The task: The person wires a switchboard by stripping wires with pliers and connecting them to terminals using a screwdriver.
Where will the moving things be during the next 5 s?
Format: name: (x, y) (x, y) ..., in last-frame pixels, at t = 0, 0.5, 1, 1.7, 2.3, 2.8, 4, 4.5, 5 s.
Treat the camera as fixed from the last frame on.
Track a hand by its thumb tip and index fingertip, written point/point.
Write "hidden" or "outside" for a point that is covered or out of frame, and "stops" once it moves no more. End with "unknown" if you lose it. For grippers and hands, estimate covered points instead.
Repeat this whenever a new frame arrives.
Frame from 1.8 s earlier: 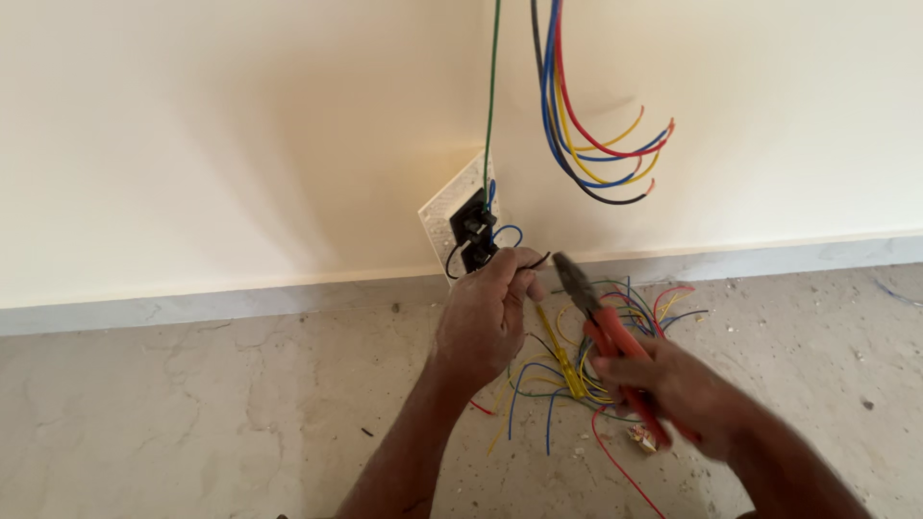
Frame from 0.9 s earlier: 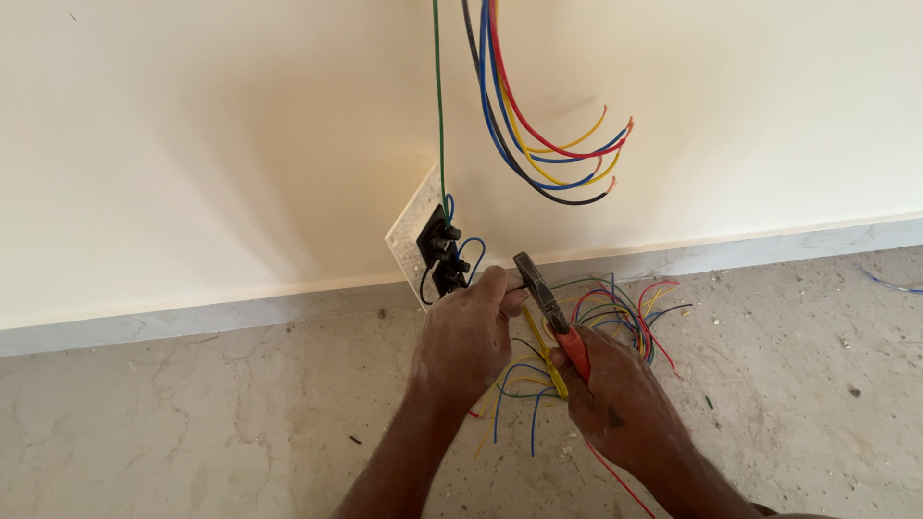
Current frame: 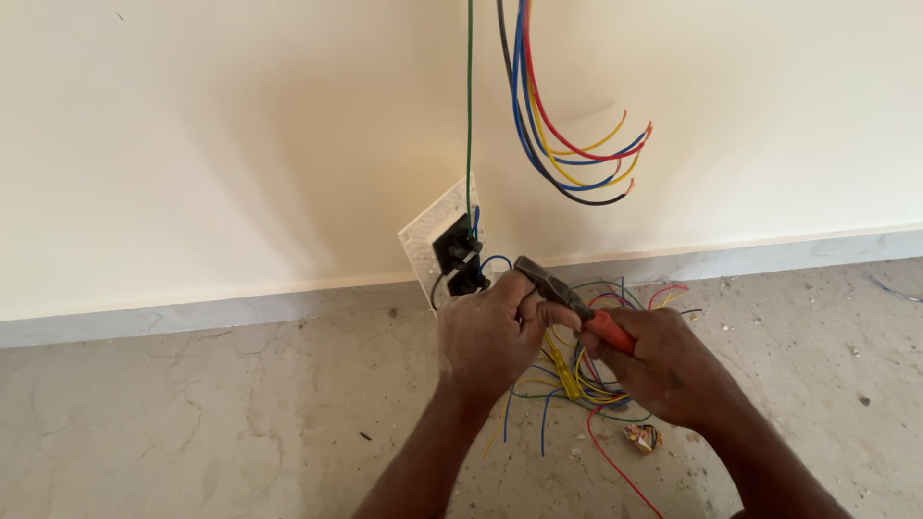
red-handled pliers: (590, 317) (578, 326) (553, 381) (539, 396) stops
white switchboard panel: (450, 264) (450, 271) (454, 252) (457, 247) (471, 252) (472, 252) (474, 253) (475, 248) (474, 245)
long black wire: (524, 137) (524, 137) (524, 137) (524, 137) (524, 137) (534, 129) (529, 150) (535, 157) (532, 162)
short black wire: (525, 298) (524, 300) (505, 269) (523, 262) (538, 270) (542, 277) hidden hidden hidden
left hand: (561, 298)/(521, 310) (523, 294)/(507, 324) (525, 274)/(515, 257) (525, 267)/(530, 256) (535, 274)/(540, 267) (538, 280)/(543, 270) (546, 304)/(546, 304) (538, 291)/(546, 292) (538, 285)/(547, 291)
right hand: (581, 338)/(601, 351) (575, 356)/(593, 375) (542, 395)/(548, 398) (622, 250)/(630, 244) (600, 234)/(628, 202) (564, 273)/(568, 252) (563, 307)/(577, 296) stops

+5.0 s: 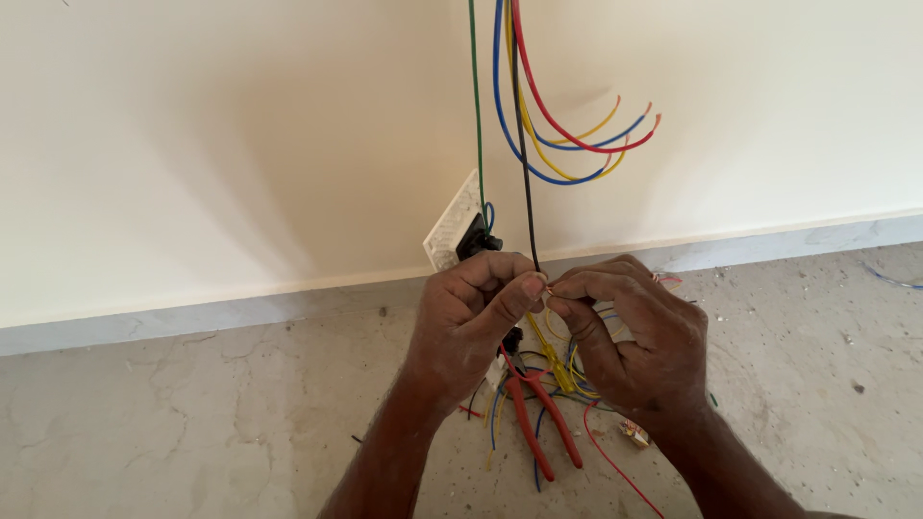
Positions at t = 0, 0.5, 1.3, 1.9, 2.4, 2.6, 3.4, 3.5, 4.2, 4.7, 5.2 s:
white switchboard panel: (463, 241) (466, 245) (465, 217) (453, 220) (460, 223) (458, 224) (459, 221) (460, 220) (462, 217) (461, 219) (469, 223)
long black wire: (522, 151) (526, 151) (541, 143) (526, 105) (539, 158) (536, 159) (532, 154) (533, 154) (539, 154) (538, 148) (531, 145)
left hand: (530, 281)/(539, 287) (536, 281)/(544, 289) (551, 235)/(551, 241) (545, 241)/(544, 246) (549, 245)/(550, 253) (550, 247)/(551, 259) (551, 251)/(552, 260) (552, 251)/(552, 260) (549, 253)/(556, 260) stops
right hand: (557, 297)/(567, 287) (551, 295)/(561, 287) (564, 250)/(569, 245) (563, 258)/(564, 245) (562, 260)/(576, 248) (558, 265)/(576, 258) (563, 271)/(578, 256) (564, 273)/(577, 259) (573, 269)/(592, 257) (572, 269)/(587, 257) (574, 278)/(593, 257)

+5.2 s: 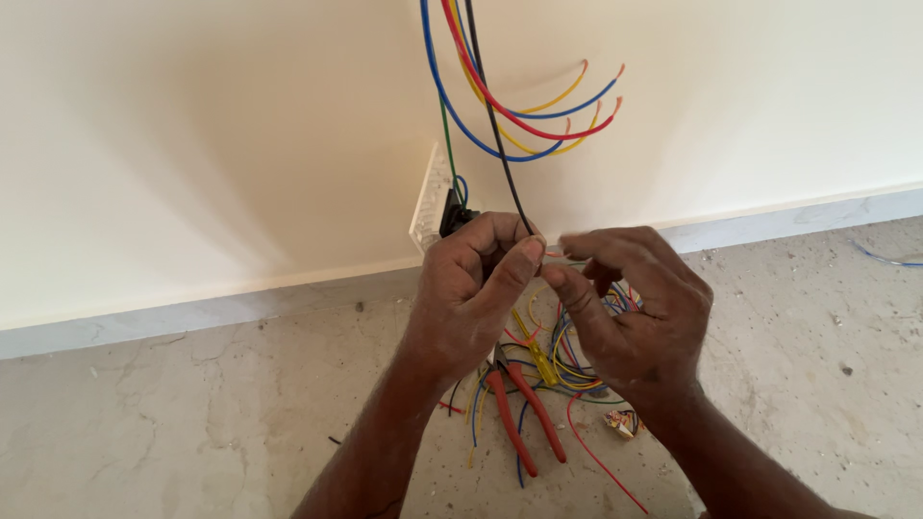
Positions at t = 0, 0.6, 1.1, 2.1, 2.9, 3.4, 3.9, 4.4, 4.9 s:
white switchboard panel: (438, 213) (452, 221) (451, 223) (443, 228) (443, 228) (446, 223) (450, 229) stops
long black wire: (493, 124) (502, 127) (515, 126) (532, 126) (533, 132) (529, 135) (538, 133) (539, 138) (526, 139)
left hand: (532, 244)/(537, 256) (540, 240)/(546, 250) (550, 249)/(546, 260) (559, 258)/(566, 263) (566, 273)/(565, 264) (567, 273)/(566, 264) (578, 276)/(578, 270) (579, 280)/(572, 275) (574, 280)/(571, 277)
right hand: (552, 269)/(572, 245) (564, 270)/(572, 259) (574, 263)/(593, 247) (575, 286)/(595, 257) (600, 283)/(588, 286) (582, 287)/(593, 265) (588, 284)/(603, 277) (597, 302)/(599, 313) (585, 280)/(605, 262)

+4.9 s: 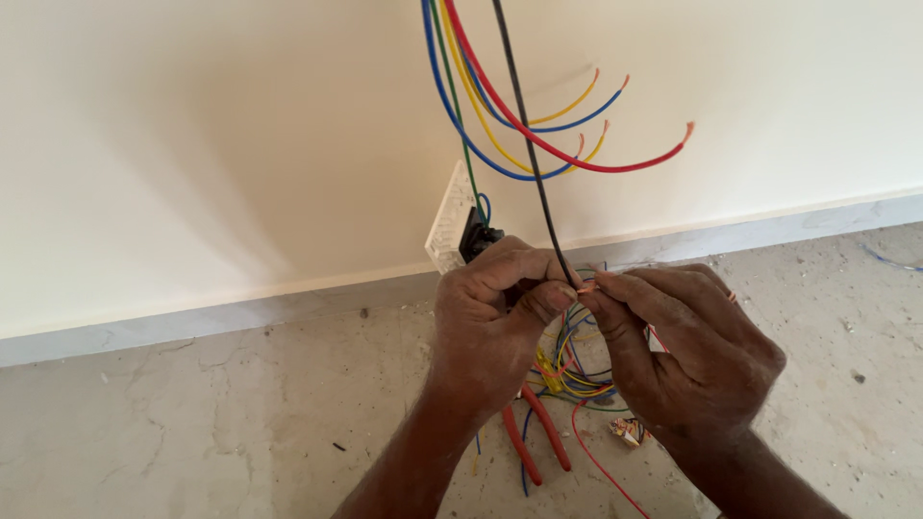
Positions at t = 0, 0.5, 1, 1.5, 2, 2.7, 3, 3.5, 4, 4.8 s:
right hand: (588, 286)/(608, 269) (613, 299)/(606, 328) (592, 299)/(601, 278) (589, 305)/(605, 301) (586, 309)/(591, 296) (587, 296)/(582, 300) (585, 313)/(599, 282) (594, 296)/(611, 297) (574, 306)/(598, 285) (595, 307)/(605, 298)

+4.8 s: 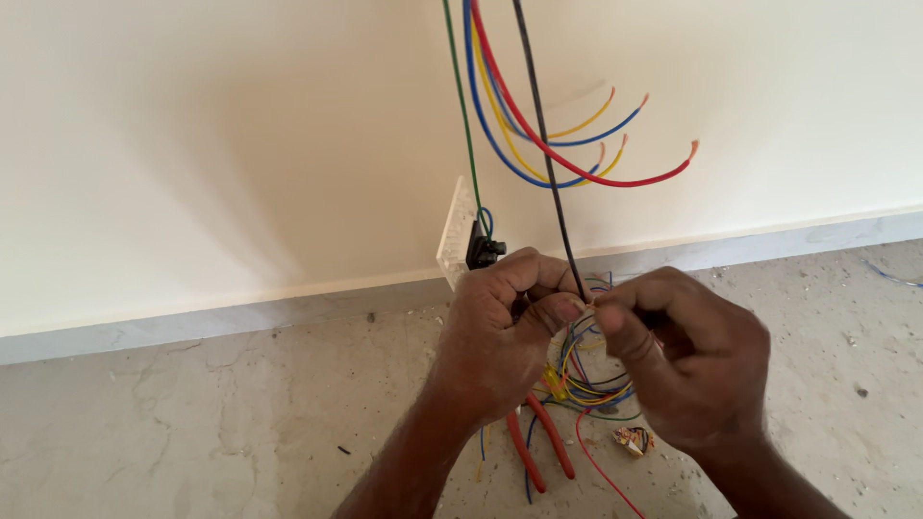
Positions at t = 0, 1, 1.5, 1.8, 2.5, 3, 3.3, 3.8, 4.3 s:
white switchboard panel: (466, 245) (482, 268) (504, 342) (504, 334) (492, 330) (482, 333) (468, 332) (417, 327) (411, 321)
yellow screwdriver: (554, 382) (554, 382) hidden hidden hidden hidden (556, 293) (633, 309) (584, 352)
long black wire: (547, 153) (469, 191) (360, 165) (435, 189) stops
short black wire: hidden hidden (484, 353) (476, 310) stops
left hand: (580, 299)/(580, 301) (556, 301)/(568, 295) (512, 268)/(501, 266) (379, 255)/(390, 252) (418, 275)/(500, 279) (421, 283)/(486, 277) (381, 284)/(471, 270) (321, 299)/(404, 263) (312, 302)/(395, 257)
right hand: (598, 312)/(608, 304) (610, 274)/(571, 287) (540, 305)/(523, 340) (541, 302)/(521, 334) (545, 321)/(553, 332) (540, 354)/(551, 343) (583, 299)/(575, 291) (672, 292)/(659, 287) (613, 340)/(613, 328)

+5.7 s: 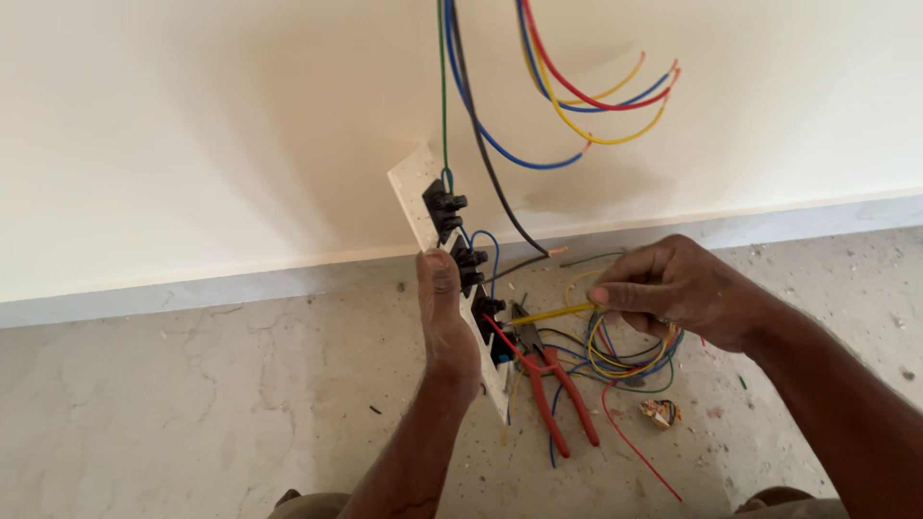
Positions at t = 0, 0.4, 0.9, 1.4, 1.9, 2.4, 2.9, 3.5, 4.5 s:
white switchboard panel: (461, 280) (463, 275) (469, 276) (468, 275) (469, 278) (479, 304) (499, 299) (468, 295) (484, 287)
yellow screwdriver: (591, 306) (598, 304) (596, 315) (602, 316) (606, 318) (617, 321) (646, 312) (628, 318) (631, 326)
left hand: (434, 256)/(455, 258) (426, 260)/(460, 248) (431, 257)/(462, 249) (430, 256)/(441, 238) (428, 258)/(434, 245) (431, 254)/(478, 239) (483, 275)/(496, 228) (454, 255)/(489, 241) (492, 288)/(466, 228)
right hand: (597, 292)/(600, 310) (600, 307)/(596, 305) (597, 312)/(599, 310) (607, 304)/(608, 320) (610, 314)/(617, 323) (629, 315)/(629, 319) (663, 304)/(660, 302) (638, 334)/(636, 305) (658, 313)/(639, 314)

